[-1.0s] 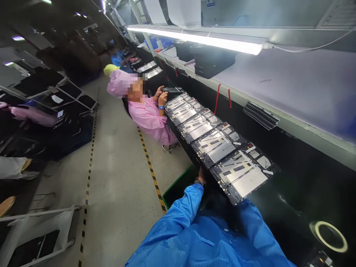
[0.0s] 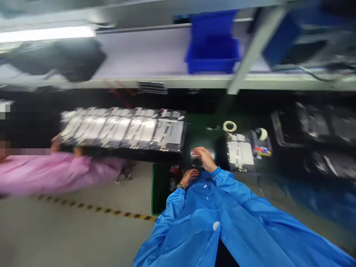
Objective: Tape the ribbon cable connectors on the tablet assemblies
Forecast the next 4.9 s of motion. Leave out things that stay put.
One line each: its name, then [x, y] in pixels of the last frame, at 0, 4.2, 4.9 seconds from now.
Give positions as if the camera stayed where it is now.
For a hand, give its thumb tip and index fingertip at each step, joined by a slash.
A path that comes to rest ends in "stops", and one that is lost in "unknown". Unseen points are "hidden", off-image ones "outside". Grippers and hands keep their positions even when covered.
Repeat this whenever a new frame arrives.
right hand: [198, 148]/[200, 149] [265, 160]/[263, 161] [261, 158]/[265, 160]

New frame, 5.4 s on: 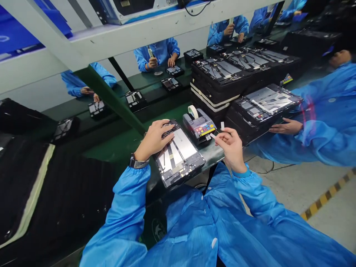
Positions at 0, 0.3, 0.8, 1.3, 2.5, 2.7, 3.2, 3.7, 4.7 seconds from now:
small white tape strip: [222, 125] [210, 103] [206, 109] [189, 101] [162, 97] [166, 92] [159, 110] [159, 111] hidden
small white tape strip: [213, 136] [203, 119] [200, 123] [188, 114] [171, 107] [176, 112] [176, 127] [176, 129] hidden
left hand: [172, 135]/[175, 128] [175, 131]/[177, 121] [175, 127]/[179, 127] [172, 129]/[176, 128] [170, 130]/[175, 127] [169, 130]/[175, 127] stops
right hand: [216, 138]/[223, 130] [207, 122]/[212, 109] [204, 124]/[208, 114] [189, 119]/[191, 107] [173, 119]/[165, 97] [176, 111]/[168, 97] [178, 124]/[162, 114] [176, 127]/[162, 117] unknown

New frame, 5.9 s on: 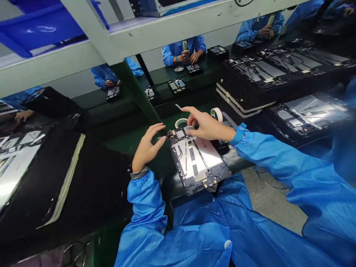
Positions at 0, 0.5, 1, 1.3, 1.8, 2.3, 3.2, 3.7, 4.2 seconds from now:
small white tape strip: [179, 106] [162, 125] [157, 124] [161, 124] [172, 139] [172, 142] [170, 147] hidden hidden
left hand: [166, 137]/[167, 127] [174, 141]/[169, 131] [173, 141]/[168, 130] [174, 140]/[169, 130] [174, 140]/[171, 129] [174, 141]/[172, 132] [173, 141]/[176, 138] [174, 141]/[176, 138] [176, 139]/[176, 137]
right hand: [189, 131]/[182, 110] [178, 140]/[165, 127] [176, 135]/[161, 126] [177, 136]/[163, 128] [178, 142]/[172, 137] [180, 139]/[175, 141] [181, 141]/[172, 146] [187, 139]/[176, 142] [192, 132]/[184, 135]

